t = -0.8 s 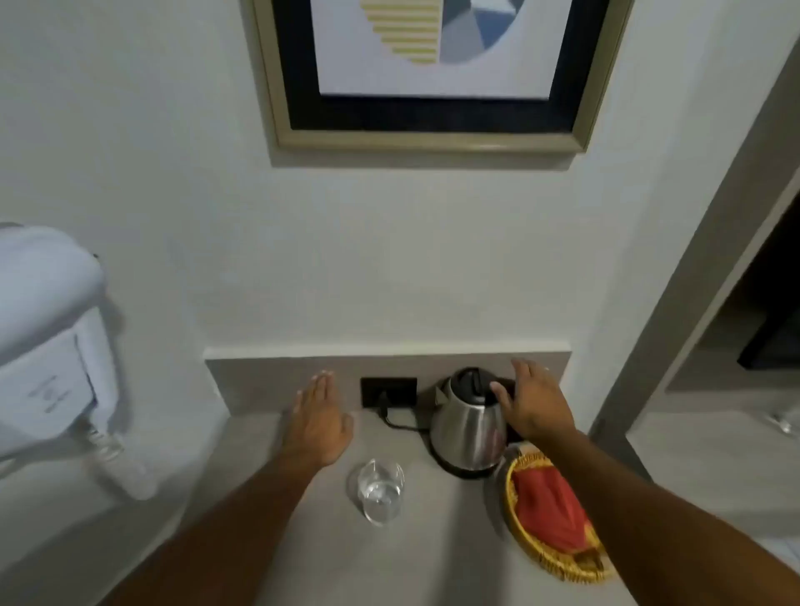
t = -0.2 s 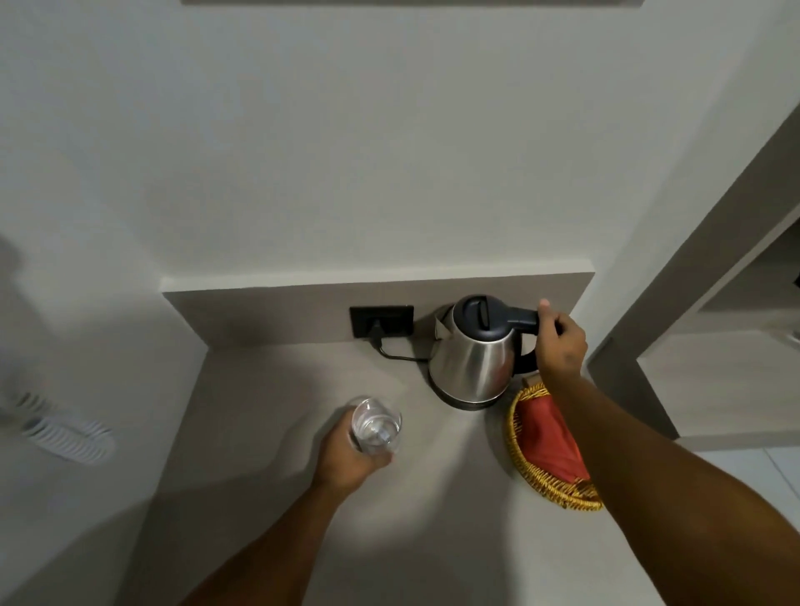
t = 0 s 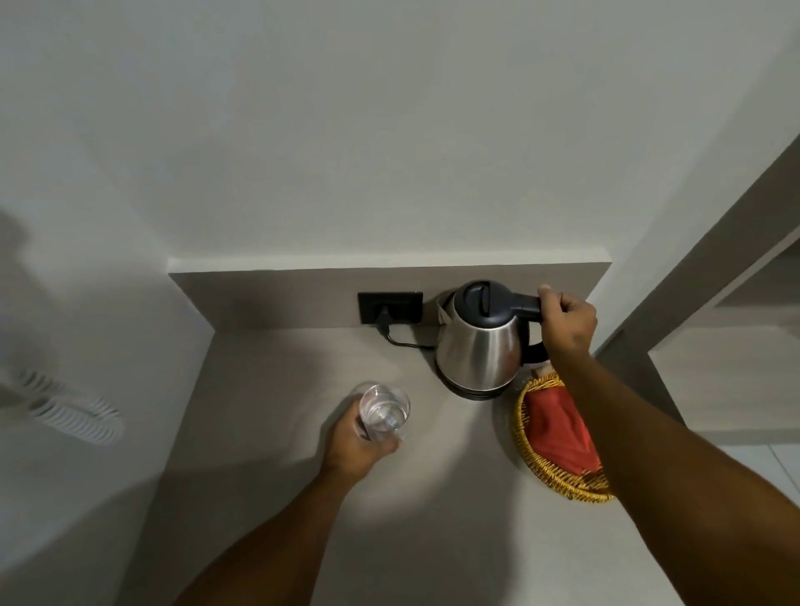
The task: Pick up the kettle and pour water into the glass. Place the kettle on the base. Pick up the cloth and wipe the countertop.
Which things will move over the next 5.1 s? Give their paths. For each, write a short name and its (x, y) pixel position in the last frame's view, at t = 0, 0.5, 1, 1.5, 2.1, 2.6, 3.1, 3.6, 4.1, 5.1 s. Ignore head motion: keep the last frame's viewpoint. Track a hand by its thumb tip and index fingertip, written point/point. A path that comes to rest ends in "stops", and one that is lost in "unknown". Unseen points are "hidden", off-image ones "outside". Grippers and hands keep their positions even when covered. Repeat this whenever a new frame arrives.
stainless steel electric kettle: (481, 341) (433, 352) (421, 337) (422, 329) (427, 329) (431, 342) (478, 342) (477, 338) (484, 344) (485, 341)
red cloth: (559, 429) (559, 429) (559, 429) (559, 429) (559, 429) (559, 429) (559, 429) (559, 429) (559, 429) (495, 410)
left hand: (397, 449)/(385, 400) (397, 450)/(382, 413) (399, 447)/(380, 416) (400, 448)/(381, 413) (400, 447)/(377, 410) (401, 447)/(381, 409) (401, 450)/(381, 411) (403, 446)/(381, 408) (400, 444)/(378, 406) (389, 451)/(354, 396)
right hand: (545, 288)/(540, 316) (413, 316)/(445, 322) (367, 350)/(402, 337) (362, 346)/(396, 332) (366, 338)/(403, 325) (381, 330)/(416, 324) (529, 288)/(532, 310) (539, 289)/(535, 311) (558, 295)/(548, 315) (479, 421)/(499, 389)

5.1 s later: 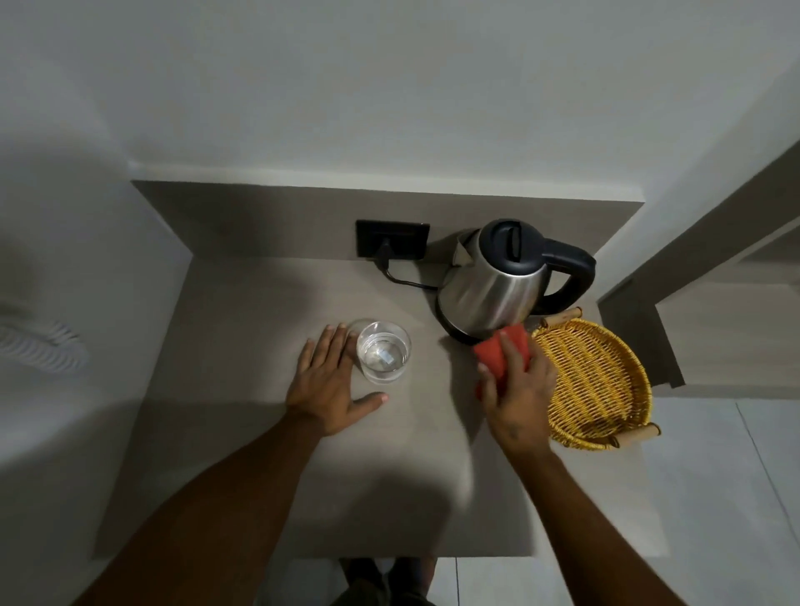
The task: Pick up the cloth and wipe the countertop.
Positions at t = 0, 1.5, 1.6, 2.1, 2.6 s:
clear drinking glass: (382, 351) (328, 348) (334, 349) (372, 361) (372, 362)
red cloth: (501, 355) (370, 369) (406, 350) (438, 363) (551, 357)
left hand: (385, 391)/(348, 333) (357, 373)/(328, 325) (363, 378)/(336, 327) (395, 391)/(368, 339) (383, 408)/(349, 347)
right hand: (483, 365)/(506, 334) (355, 397)/(359, 365) (389, 370)/(398, 343) (419, 380)/(434, 354) (536, 363)/(558, 347)

